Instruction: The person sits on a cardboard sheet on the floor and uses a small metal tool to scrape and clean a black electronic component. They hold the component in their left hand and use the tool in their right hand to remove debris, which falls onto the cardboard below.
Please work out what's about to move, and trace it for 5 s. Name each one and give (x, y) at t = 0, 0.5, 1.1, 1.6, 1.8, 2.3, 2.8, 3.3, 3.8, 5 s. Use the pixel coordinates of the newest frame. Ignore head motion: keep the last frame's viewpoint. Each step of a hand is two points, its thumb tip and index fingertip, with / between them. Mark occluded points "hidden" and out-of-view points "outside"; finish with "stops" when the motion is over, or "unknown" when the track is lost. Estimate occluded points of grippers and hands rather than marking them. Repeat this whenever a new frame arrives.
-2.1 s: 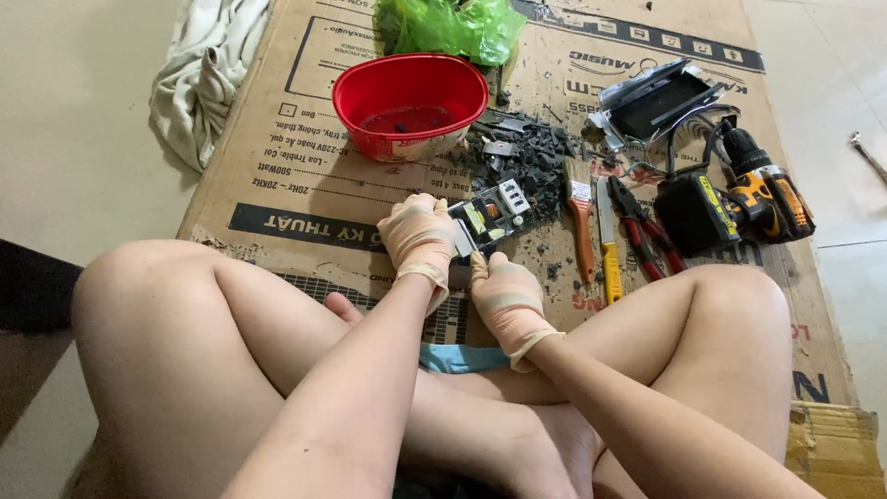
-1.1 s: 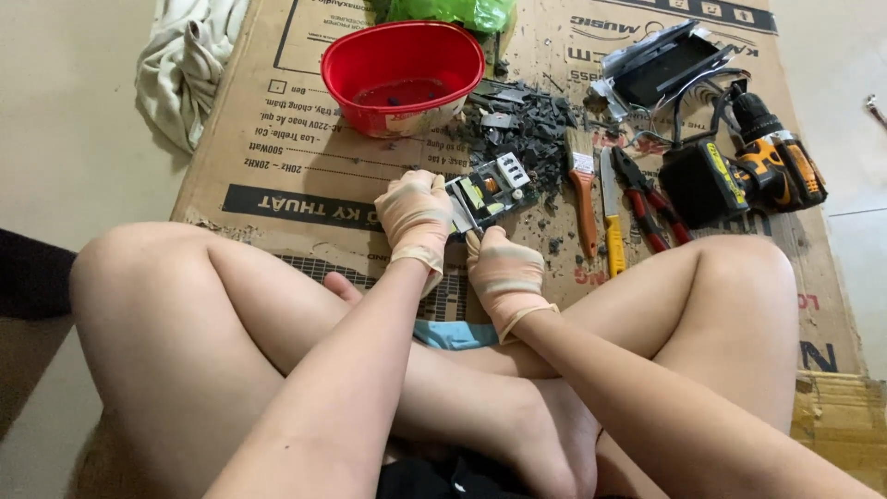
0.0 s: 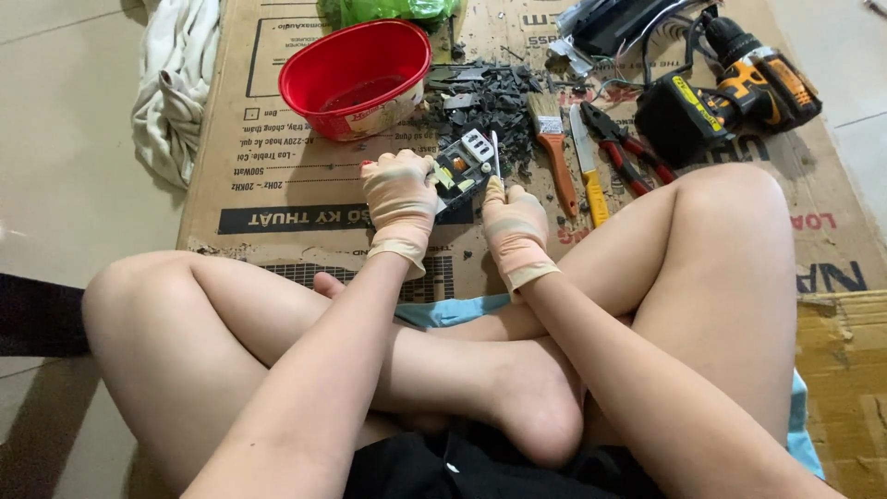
black circuit board component: (446, 177) (455, 175) (467, 182) (452, 174) (445, 177) (435, 191) (412, 194) (411, 205) (410, 203) (411, 196)
flathead screwdriver: (498, 172) (503, 172) (513, 177) (506, 157) (518, 172) (529, 180) (489, 203) (451, 224) stops
left hand: (432, 178)/(431, 172) (449, 153)/(444, 143) (473, 132)/(460, 93) (476, 215)/(416, 149) (462, 213)/(416, 165) (448, 201)/(434, 188) (438, 203)/(389, 197) (430, 219)/(383, 226) (428, 221)/(381, 226) (429, 216)/(379, 217)
right hand: (492, 181)/(501, 206) (495, 183)/(495, 205) (513, 187)/(497, 211) (511, 167)/(487, 197) (533, 176)/(506, 211) (536, 210)/(529, 220) (495, 226)/(496, 236) (453, 237)/(455, 256) (456, 238)/(455, 262) (452, 239)/(450, 268)

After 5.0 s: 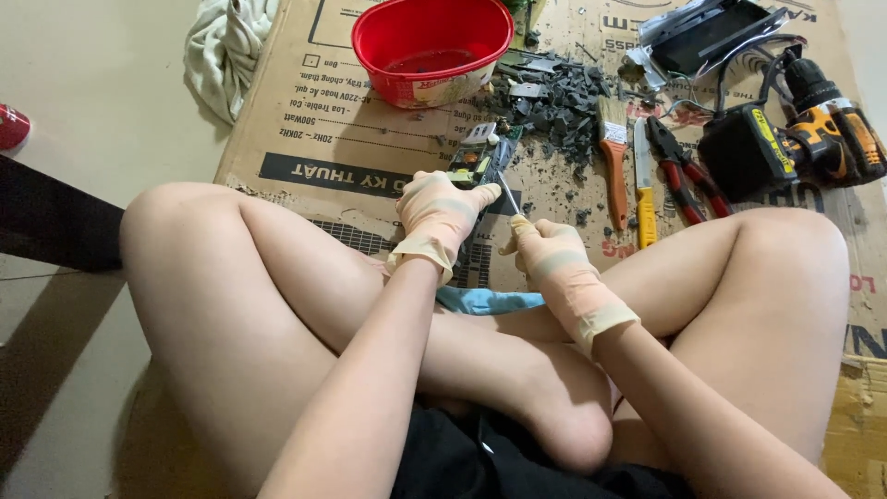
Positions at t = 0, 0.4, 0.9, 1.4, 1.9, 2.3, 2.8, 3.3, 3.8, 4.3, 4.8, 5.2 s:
black circuit board component: (474, 169) (474, 170) (491, 170) (493, 162) (475, 151) (521, 168) (516, 176) (518, 176) (523, 166) (518, 171) stops
flathead screwdriver: (514, 207) (513, 202) (529, 196) (547, 197) (588, 169) (628, 156) (606, 169) (597, 178) (586, 177) (560, 177) (559, 177) (544, 169)
left hand: (498, 191)/(441, 185) (494, 196)/(439, 187) (520, 193)/(474, 183) (517, 174)/(500, 190) (487, 125)/(478, 166) (534, 140)/(538, 188) (551, 154)/(510, 200) (483, 175)/(440, 205) (507, 171)/(466, 99) (512, 176)/(478, 98) (497, 135)/(478, 103) (497, 138)/(477, 109)
right hand: (519, 218)/(511, 247) (514, 210)/(501, 245) (532, 210)/(521, 244) (525, 208)/(533, 234) (554, 192)/(573, 203) (600, 174)/(613, 197) (586, 194)/(598, 204) (587, 200)/(594, 212) (585, 200)/(587, 206) (573, 204)/(578, 210) (559, 184)/(562, 189) (557, 166)/(549, 203)

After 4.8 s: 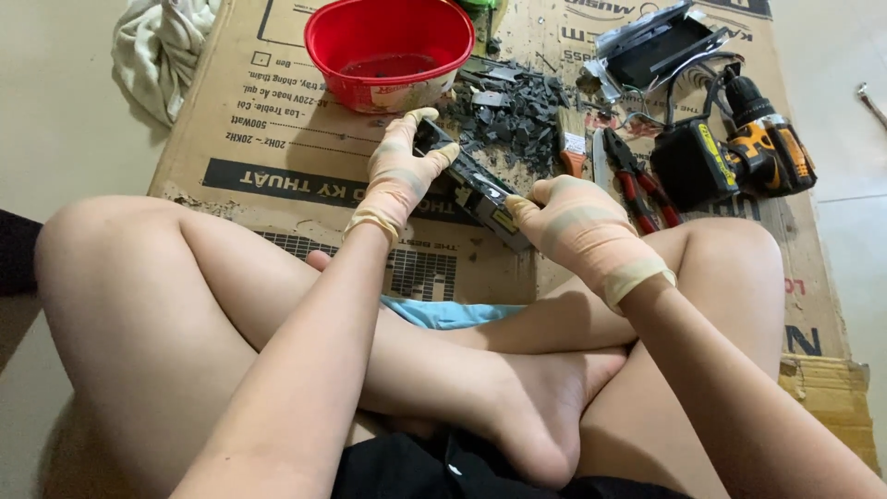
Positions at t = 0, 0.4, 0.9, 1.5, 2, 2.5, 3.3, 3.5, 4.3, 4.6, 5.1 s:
black circuit board component: (473, 186) (473, 186) (468, 178) (458, 176) (485, 191) stops
flathead screwdriver: (518, 198) (504, 190) (493, 190) (459, 149) (514, 168) (509, 185) (503, 182) (507, 182) (506, 167) (508, 174) (512, 175)
right hand: (518, 206)/(522, 210) (517, 188)/(509, 225) (501, 194)/(493, 236) (470, 156)/(490, 173) (527, 186)/(534, 191) (537, 197)/(539, 208) (521, 197)/(529, 209) (524, 196)/(534, 195) (531, 174)/(534, 180) (528, 185)/(529, 196) (529, 186)/(532, 173)

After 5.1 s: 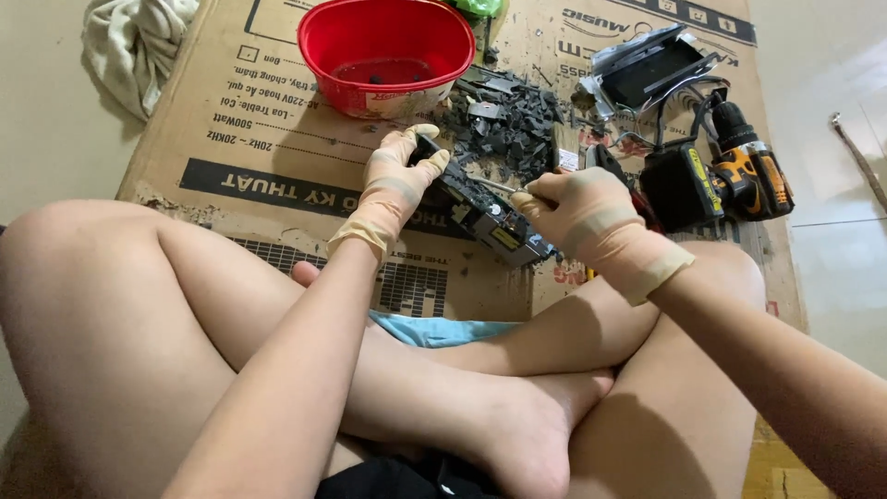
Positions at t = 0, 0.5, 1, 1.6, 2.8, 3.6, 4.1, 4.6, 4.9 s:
black circuit board component: (481, 205) (478, 205) (478, 206) (483, 205) (458, 198) (486, 205) stops
flathead screwdriver: (506, 191) (489, 188) (476, 173) (496, 184) (451, 175) (482, 170) (486, 174) (489, 186) (487, 176)
left hand: (448, 157)/(437, 135) (435, 143)/(428, 135) (443, 155)/(437, 137) (442, 154)/(436, 136) (427, 155)/(425, 147) (447, 168)/(442, 142) stops
right hand: (523, 204)/(526, 191) (515, 201)/(511, 189) (497, 178)/(505, 186) (517, 191)/(525, 196) (462, 190)/(473, 191) (504, 173)/(512, 189) (503, 179)/(507, 186) (510, 189)/(516, 188) (503, 185)/(507, 200)

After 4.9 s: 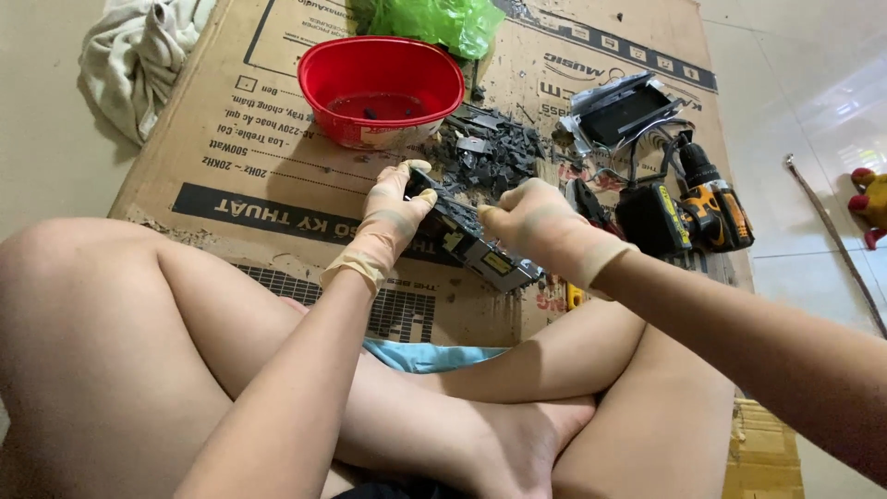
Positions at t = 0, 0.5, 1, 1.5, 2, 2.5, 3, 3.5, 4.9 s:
black circuit board component: (468, 233) (454, 227) (443, 222) stops
flathead screwdriver: (474, 208) (463, 217) (454, 218) (453, 226) stops
left hand: (434, 195)/(430, 172) (434, 193)/(428, 172) (436, 199)/(440, 178) (442, 202)/(444, 190) (438, 194)/(438, 190) (437, 192)/(435, 188) (434, 184)/(430, 187) (444, 177)/(430, 180) (436, 172)/(427, 175)
right hand: (489, 217)/(492, 231) (492, 221)/(485, 231) (471, 234)/(481, 232) (472, 238)/(481, 238) (472, 242)/(483, 236) (473, 244)/(482, 239) (470, 243)/(482, 245) (472, 243)/(481, 241) (468, 255)/(488, 249)

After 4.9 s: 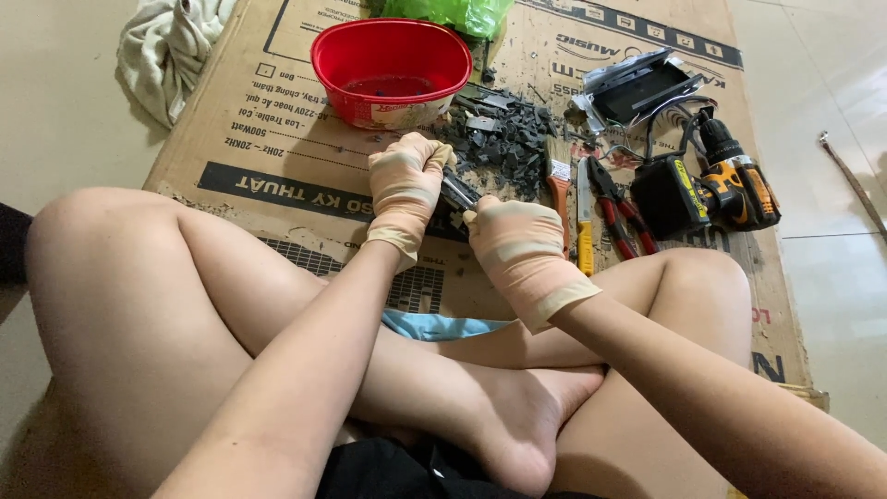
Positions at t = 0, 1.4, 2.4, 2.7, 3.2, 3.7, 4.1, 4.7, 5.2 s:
black circuit board component: (459, 201) (466, 207) (474, 213) (472, 211) (473, 208) (469, 209) (466, 203) (480, 210) (473, 209)
flathead screwdriver: (466, 202) (469, 195) (498, 197) (495, 196) (487, 193) (475, 187) (480, 192) (463, 166) (478, 186)
left hand: (447, 151)/(439, 154) (450, 160)/(447, 158) (448, 158)/(449, 154) (444, 159)/(431, 136) (446, 161)/(425, 153) stops
right hand: (477, 227)/(497, 222) (485, 205)/(499, 204) (499, 210)/(500, 198) (495, 207)/(500, 198) (498, 199)/(499, 192) (493, 190)/(501, 196) (491, 200)/(501, 204) (479, 165)/(487, 178) (486, 191)/(491, 200)

